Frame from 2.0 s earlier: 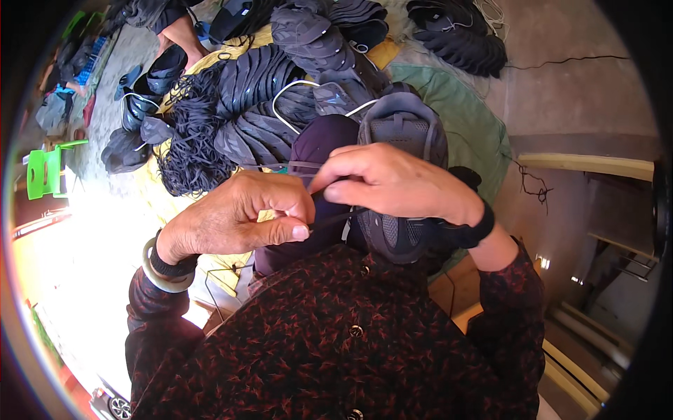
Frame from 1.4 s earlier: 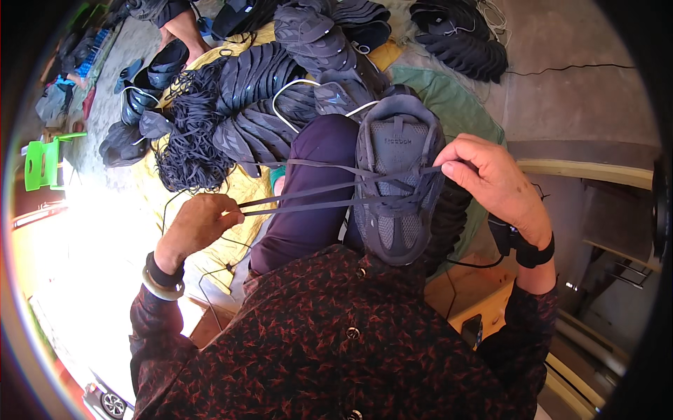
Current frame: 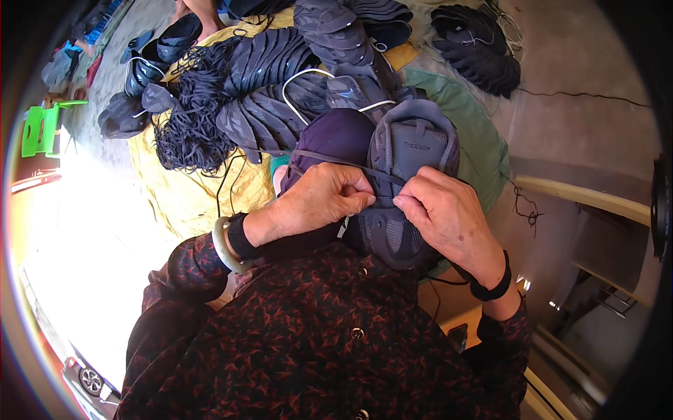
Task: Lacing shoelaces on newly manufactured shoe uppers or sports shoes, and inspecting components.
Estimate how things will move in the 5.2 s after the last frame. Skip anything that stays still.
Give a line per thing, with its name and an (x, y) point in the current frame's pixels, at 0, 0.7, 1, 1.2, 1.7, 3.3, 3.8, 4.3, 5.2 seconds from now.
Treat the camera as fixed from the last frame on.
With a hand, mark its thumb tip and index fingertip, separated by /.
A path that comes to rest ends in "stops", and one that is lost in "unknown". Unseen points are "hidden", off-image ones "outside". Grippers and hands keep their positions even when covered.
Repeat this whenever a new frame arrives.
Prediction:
flat dark grey shoelace: (381, 189) (379, 187) (381, 190) (382, 190) (392, 191) (401, 202) (415, 197) (398, 192) (399, 191)
left hand: (370, 200)/(367, 201) (372, 203)/(365, 205) (379, 198)/(369, 201) (379, 200)/(367, 204) (374, 198)/(363, 191) (352, 213)/(358, 203) (371, 214)/(380, 183) (355, 179)/(360, 155) (327, 163)/(329, 155)
right hand: (403, 201)/(410, 200) (401, 195)/(401, 192) (399, 195)/(398, 190) (400, 196)/(400, 192) (434, 189)/(434, 187) (633, 169)/(630, 165) unknown

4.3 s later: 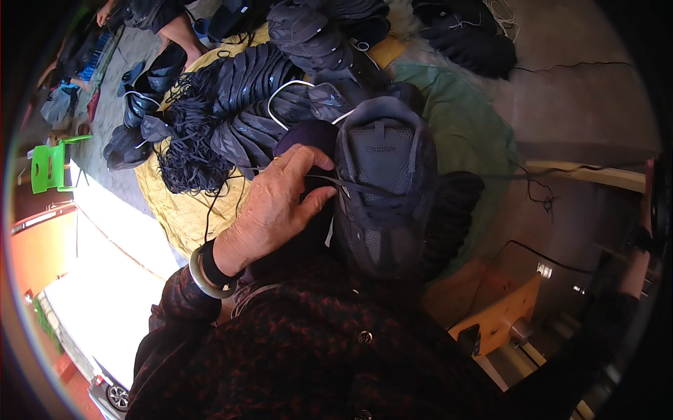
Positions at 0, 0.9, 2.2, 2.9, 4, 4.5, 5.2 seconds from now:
flat dark grey shoelace: (384, 197) (373, 200) (401, 199) (398, 199) (371, 194) (380, 197) (385, 199)
left hand: (326, 192)/(326, 168) (297, 180)/(298, 171) (391, 190)/(397, 185) (379, 185)/(392, 182) (320, 178)/(322, 159) (343, 191)/(337, 179) (347, 186)/(346, 176)
right hand: (652, 163)/(648, 157) (423, 203)/(428, 205) (415, 194)/(420, 194) (412, 194)/(417, 201) (433, 208)/(431, 201) (433, 193)/(431, 185) (456, 174)/(443, 191)

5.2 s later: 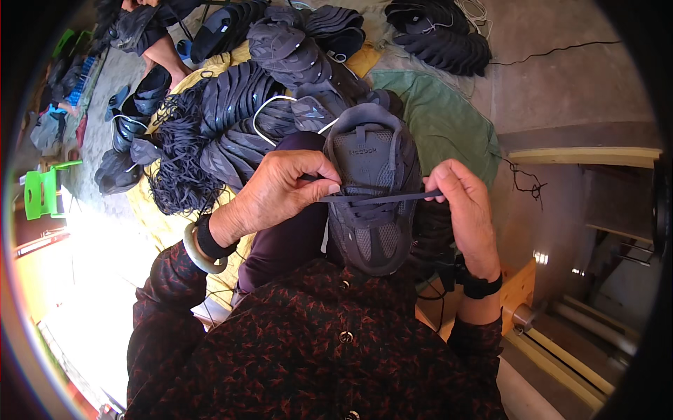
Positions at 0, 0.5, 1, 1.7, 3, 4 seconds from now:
dark grey shoe upper: (371, 187) (371, 187) (363, 189) (369, 189) (355, 190) (358, 189)
flat dark grey shoelace: (372, 198) (351, 199) (335, 192) (344, 193) (279, 217) (314, 203)
left hand: (335, 190)/(334, 181) (275, 183)/(268, 193) (178, 164)/(175, 179) (257, 167)/(258, 166) (274, 269)/(264, 262) (272, 214)/(280, 194)
right hand: (436, 168)/(426, 186) (395, 213)/(397, 193) (386, 213)/(386, 187) (398, 186)/(399, 174) (286, 230)/(271, 216) (360, 195)/(359, 191)

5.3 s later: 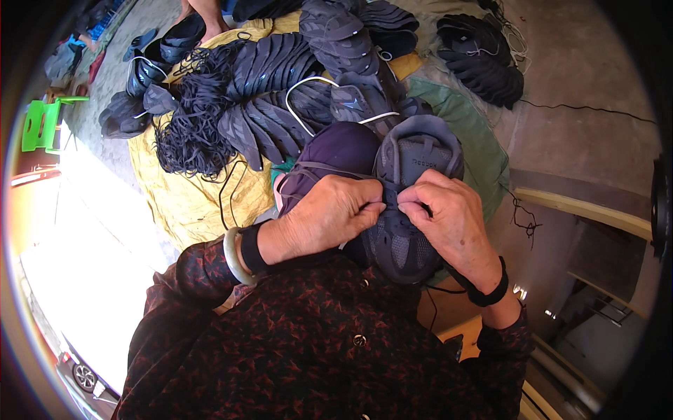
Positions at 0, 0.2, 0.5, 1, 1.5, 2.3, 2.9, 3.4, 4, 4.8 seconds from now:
flat dark grey shoelace: (389, 199) (395, 200) (392, 200) (408, 205) (409, 207) (411, 204) (405, 210) (420, 203) (404, 203) (420, 211)
left hand: (383, 211)/(374, 211) (388, 208)/(378, 205) (381, 208)/(370, 201) (371, 217)/(372, 200) (358, 209)/(357, 203) (356, 214)/(356, 206) (370, 233)/(384, 214) (366, 200)/(377, 179) (333, 199)/(329, 204) (408, 181)/(420, 174)
right hand: (406, 205)/(410, 204) (406, 204)/(408, 202) (411, 204)/(412, 203) (514, 170)/(505, 168) (486, 156)/(479, 132) (562, 161)/(558, 155) (633, 197)/(630, 190) unknown

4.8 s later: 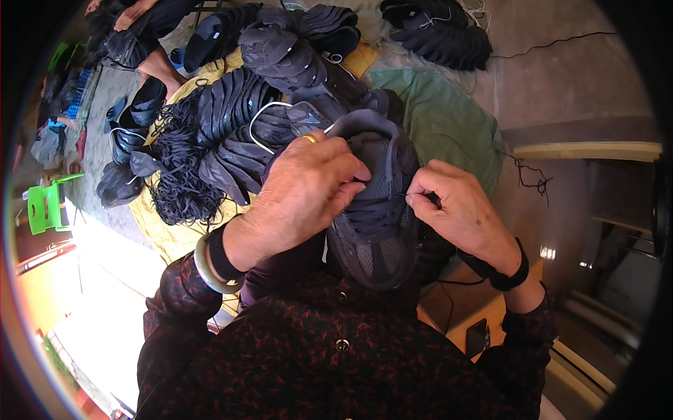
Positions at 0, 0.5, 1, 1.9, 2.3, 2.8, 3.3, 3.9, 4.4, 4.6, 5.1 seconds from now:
flat dark grey shoelace: (376, 212) (386, 210) (387, 208) (355, 201) (364, 202) (370, 205) stops
left hand: (351, 186)/(359, 177) (378, 196)/(383, 187) (380, 197)/(387, 188) (335, 189)/(335, 184) (345, 191)/(341, 182) (352, 200)/(348, 186) (354, 200)/(351, 184) (352, 196)/(350, 183) (352, 197)/(350, 184) (352, 195)/(350, 184) (354, 200)/(353, 185)
right hand: (416, 198)/(420, 198) (413, 198)/(422, 196) (402, 197)/(416, 193) (373, 186)/(371, 171) (383, 192)/(385, 185) (392, 197)/(396, 194) (394, 200)/(396, 197) (388, 200)/(391, 196) (393, 199)/(393, 192) (387, 195)/(390, 193) (386, 197)/(384, 186)

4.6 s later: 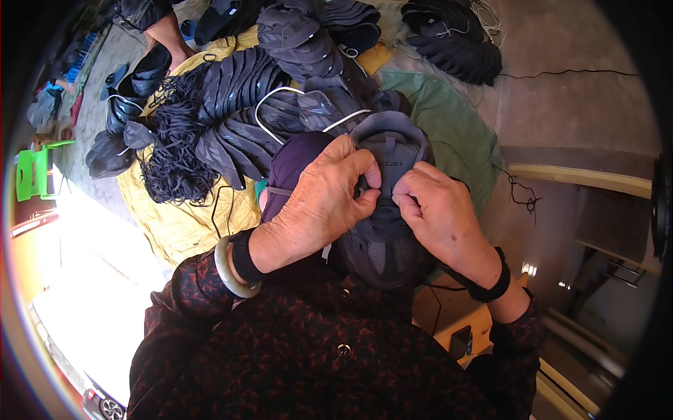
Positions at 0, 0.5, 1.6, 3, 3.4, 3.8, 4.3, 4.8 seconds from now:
flat dark grey shoelace: (387, 207) (386, 206) (352, 191) (386, 203) (380, 203) (358, 201) (352, 196) (358, 201)
left hand: (369, 193)/(370, 181) (370, 198)/(374, 182) (161, 162)/(160, 159) (340, 191)/(329, 192) (313, 193)/(304, 197) (235, 183)/(226, 190) (189, 164)/(188, 176) (287, 191)/(293, 166)
right hand: (404, 197)/(408, 195) (403, 199)/(404, 188) (420, 182)/(418, 179) (447, 175)/(437, 171) (448, 169)/(430, 158) (408, 191)/(411, 182) (407, 203)/(404, 184) (414, 197)/(416, 190)

